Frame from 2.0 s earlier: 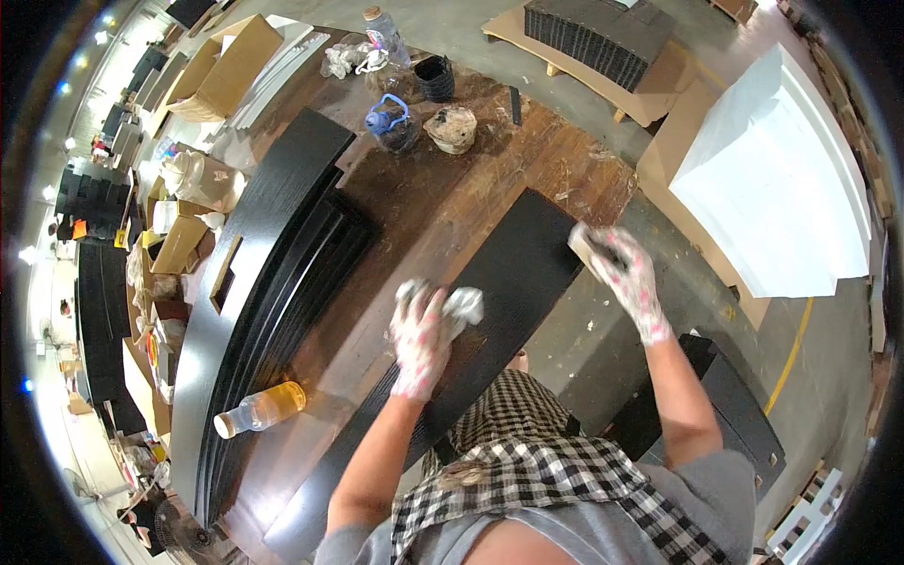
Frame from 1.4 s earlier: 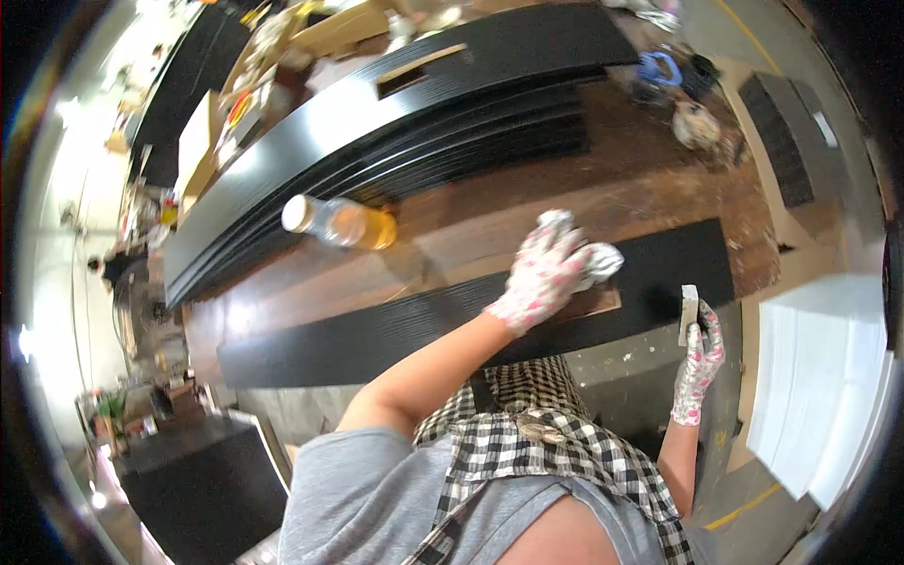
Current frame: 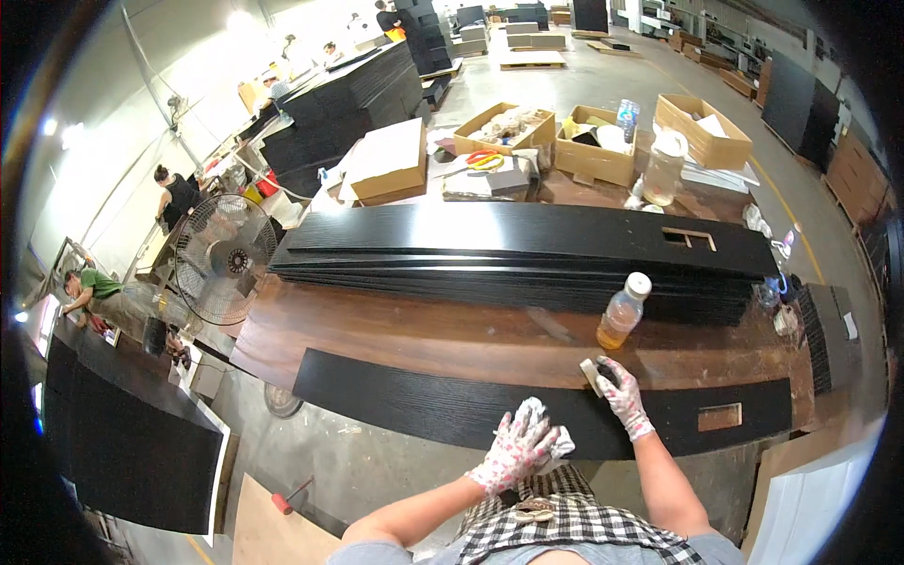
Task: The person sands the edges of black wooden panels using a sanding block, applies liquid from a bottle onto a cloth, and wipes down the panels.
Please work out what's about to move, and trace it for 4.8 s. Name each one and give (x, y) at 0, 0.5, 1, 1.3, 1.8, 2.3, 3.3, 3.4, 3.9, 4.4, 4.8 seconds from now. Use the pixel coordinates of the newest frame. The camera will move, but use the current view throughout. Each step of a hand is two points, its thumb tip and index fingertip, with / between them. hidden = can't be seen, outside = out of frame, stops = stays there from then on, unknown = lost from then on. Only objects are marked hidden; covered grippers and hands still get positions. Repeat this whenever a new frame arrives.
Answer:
long black wooden panel with rectangular cutout: (516, 418) (549, 429) (577, 405) (579, 399) (573, 401) (552, 400) (554, 418) (556, 418) (538, 422) (491, 421) (464, 420)
crumpled white cloth: (545, 431) (553, 434) (560, 392) (565, 371) (547, 359) (579, 379) (569, 392) (568, 393) (574, 410) (411, 378) (299, 335)
gray sanding block: (593, 376) (616, 402) (706, 444) (711, 446) (679, 449) (700, 414) (684, 412) (681, 413) (606, 393) (643, 387) (557, 368)
left hand: (537, 463)/(553, 428) (543, 452)/(565, 430) (550, 403)/(553, 392) (556, 394)/(556, 372) (541, 375)/(545, 364) (565, 385)/(578, 368) (555, 402)/(571, 383) (555, 404)/(572, 384) (561, 434)/(578, 399) (411, 391)/(406, 368) (297, 348)/(300, 340)
right hand: (597, 380)/(599, 361) (626, 407)/(625, 387) (717, 455)/(713, 428) (716, 458)/(716, 434) (684, 458)/(688, 441) (704, 418)/(705, 406) (689, 412)/(688, 403) (686, 414)/(684, 405) (615, 397)/(611, 382) (657, 390)/(650, 379) (554, 378)/(565, 361)

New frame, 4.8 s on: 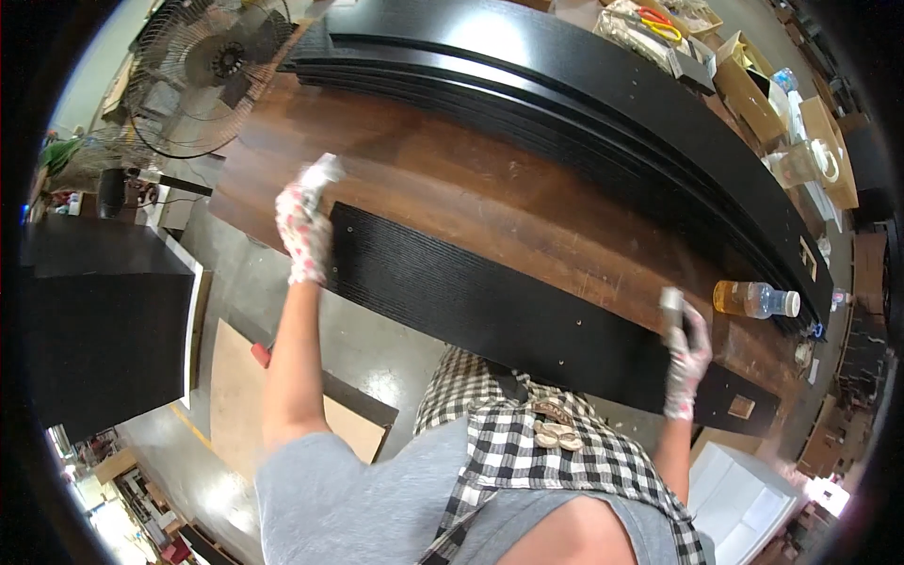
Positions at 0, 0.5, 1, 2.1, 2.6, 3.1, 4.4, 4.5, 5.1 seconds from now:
long black wooden panel with rectangular cutout: (544, 328) (526, 318) (493, 293) (489, 293) (520, 306) (553, 334) (663, 380) (668, 382) (676, 384)
crumpled white cloth: (319, 174) (510, 345) (527, 337) (530, 333) (521, 345) (490, 356) (652, 385) (657, 384) (668, 383)
gray sanding block: (672, 314) (499, 261) (351, 203) (332, 249) (394, 217) (616, 314) (711, 358) (739, 372) (741, 376)
left hand: (316, 195)/(320, 182) (501, 360)/(501, 333) (515, 352)/(521, 324) (517, 353)/(524, 325) (509, 359)/(515, 331) (478, 364)/(492, 338) (640, 391)/(662, 377) (644, 390)/(667, 374) (657, 385)/(681, 370)
right hand: (670, 325)/(680, 307) (504, 281)/(503, 249) (366, 211)/(342, 195) (350, 251)/(326, 245) (408, 235)/(399, 205) (612, 337)/(623, 307) (711, 373)/(716, 352) (737, 384)/(743, 367) (739, 384)/(740, 372)

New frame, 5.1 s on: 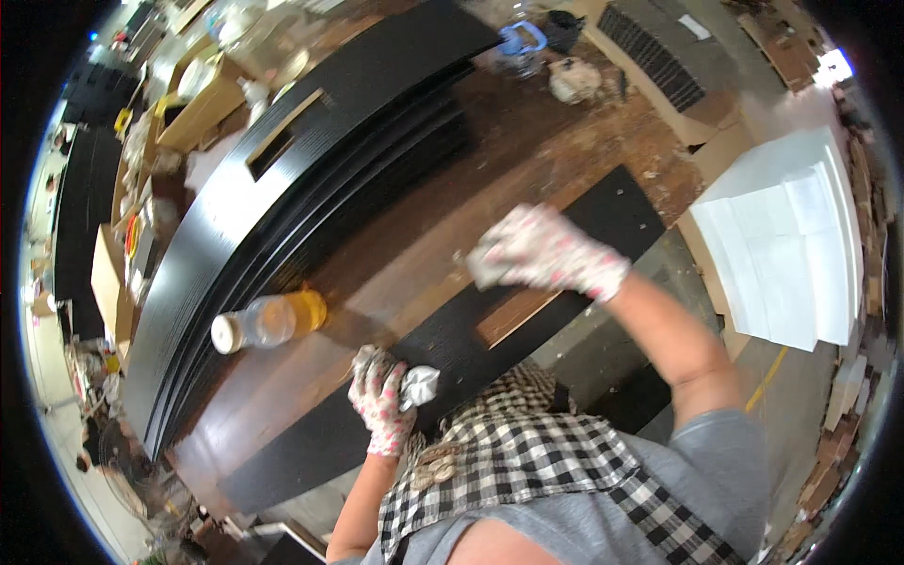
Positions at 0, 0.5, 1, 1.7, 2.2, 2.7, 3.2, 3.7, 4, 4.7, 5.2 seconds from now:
long black wooden panel with rectangular cutout: (431, 364) (405, 373) (391, 368) (385, 357) (380, 360) (375, 356) (382, 358) (420, 316) (433, 310) (413, 310) (413, 310)
crumpled white cloth: (411, 383) (402, 389) (399, 386) (396, 381) (394, 382) (392, 380) (394, 378) (374, 406) (338, 461) (362, 491) (322, 487)
gray sanding block: (489, 266) (557, 222) (635, 154) (653, 195) (662, 244) (604, 297) (545, 352) (486, 379) (466, 390) (383, 428) (324, 459)
left hand: (409, 392)/(402, 365) (405, 389)/(393, 368) (400, 384)/(385, 365) (398, 380)/(380, 360) (399, 385)/(379, 359) (394, 382)/(379, 358) (389, 382)/(382, 356) (372, 405)/(371, 383) (341, 457)/(336, 448) (361, 497)/(358, 479) (321, 493)/(316, 479)
right hand: (495, 279)/(487, 261) (560, 235)/(552, 217) (638, 169)/(633, 146) (655, 205)/(656, 184) (656, 263)/(665, 238) (590, 322)/(608, 293) (539, 364)/(553, 331) (481, 395)/(496, 372) (460, 401)/(479, 389) (387, 433)/(387, 421) (331, 462)/(324, 456)

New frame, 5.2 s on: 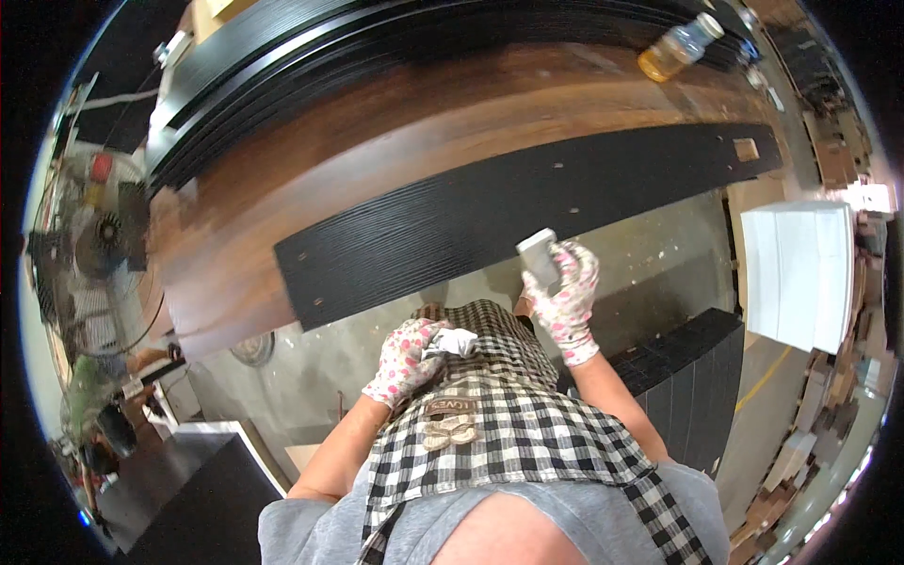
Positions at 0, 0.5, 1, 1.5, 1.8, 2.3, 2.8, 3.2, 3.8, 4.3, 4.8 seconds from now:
long black wooden panel with rectangular cutout: (551, 191) (551, 191) (551, 191) (582, 193) (595, 211) (647, 200) (656, 178) (578, 200) (527, 214) (506, 202) (551, 199)
crumpled white cloth: (452, 342) (470, 327) (491, 308) (665, 189) (668, 198) (675, 200) (680, 135) (610, 173) (298, 343) (354, 346) (335, 265)
gray sanding block: (540, 257) (317, 332) (586, 233) (751, 184) (777, 165) (748, 71) (758, 77) stops
left hand: (441, 357)/(448, 326) (398, 391)/(391, 377) (490, 317)/(500, 292) (652, 198)/(673, 172) (662, 207)/(673, 179) (666, 211)/(678, 179) (687, 153)/(663, 130) (588, 248)/(585, 215) (591, 267)/(590, 246) (592, 259)/(594, 242) (410, 293)/(399, 273)
right hand: (528, 276)/(553, 246) (332, 361)/(314, 335) (574, 257)/(595, 226) (747, 193)/(758, 184) (775, 165)/(781, 165) (749, 73)/(751, 66) (708, 158)/(689, 114) (625, 182)/(611, 155) (313, 339)/(290, 329) (383, 349)/(356, 346) (357, 260)/(334, 236)

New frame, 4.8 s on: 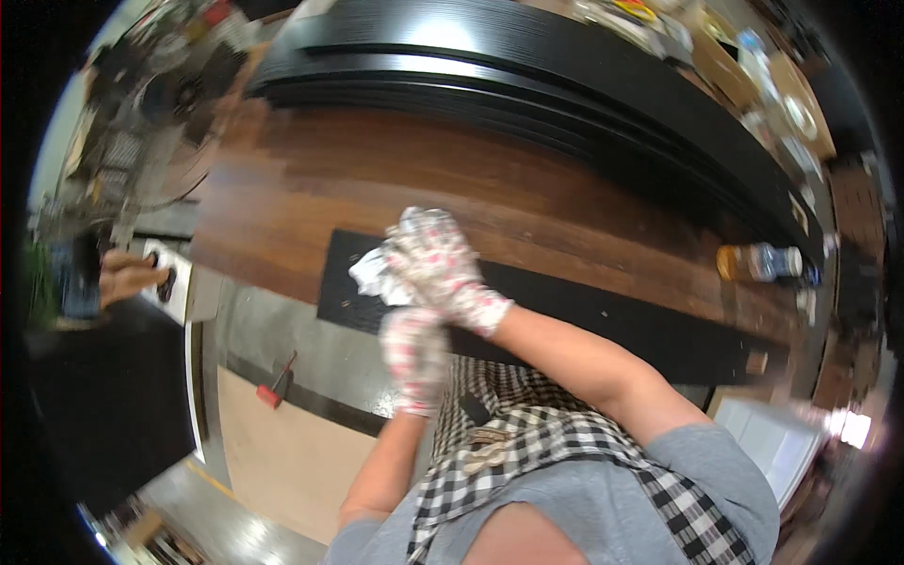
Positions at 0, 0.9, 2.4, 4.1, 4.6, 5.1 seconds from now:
long black wooden panel with rectangular cutout: (579, 325) (621, 338) (700, 353) (718, 355) (682, 338) (680, 347)
crumpled white cloth: (388, 268) (677, 339) (714, 318) (764, 347) (725, 394) (657, 404)
left hand: (438, 333)/(439, 313) (522, 283)/(536, 251) (656, 324)/(670, 296) (658, 317)/(671, 293) (658, 314)/(672, 290) (664, 349)/(683, 320)
right hand: (409, 276)/(400, 244) (662, 344)/(669, 346) (715, 318)/(720, 318) (763, 354)/(769, 355) (738, 395)/(739, 387) (677, 378)/(662, 387)

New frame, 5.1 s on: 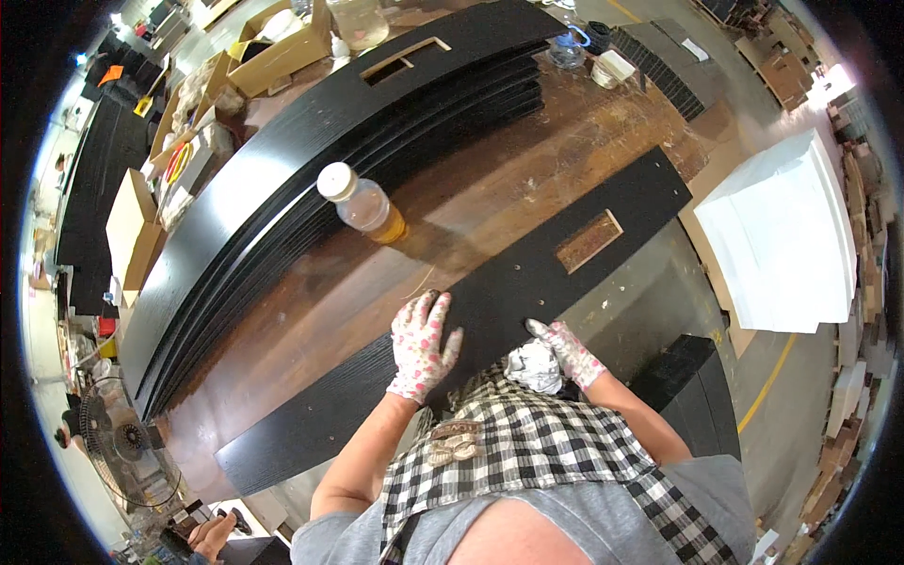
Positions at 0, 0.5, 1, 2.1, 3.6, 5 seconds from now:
long black wooden panel with rectangular cutout: (473, 318) (450, 333) (470, 309) (477, 323) (440, 341) (393, 382)
crumpled white cloth: (534, 366) (535, 368) (529, 361) (674, 216) (516, 312) (532, 348)
left hand: (457, 336)/(444, 297) (371, 418)/(379, 379) (355, 391)/(359, 363) (386, 347)/(387, 350) (395, 323)/(394, 323) (393, 395)/(365, 370)
right hand: (530, 326)/(534, 340) (537, 302)/(524, 306) (519, 308)/(516, 325) (649, 217)/(649, 208) (533, 336)/(530, 330) (519, 286)/(509, 318)

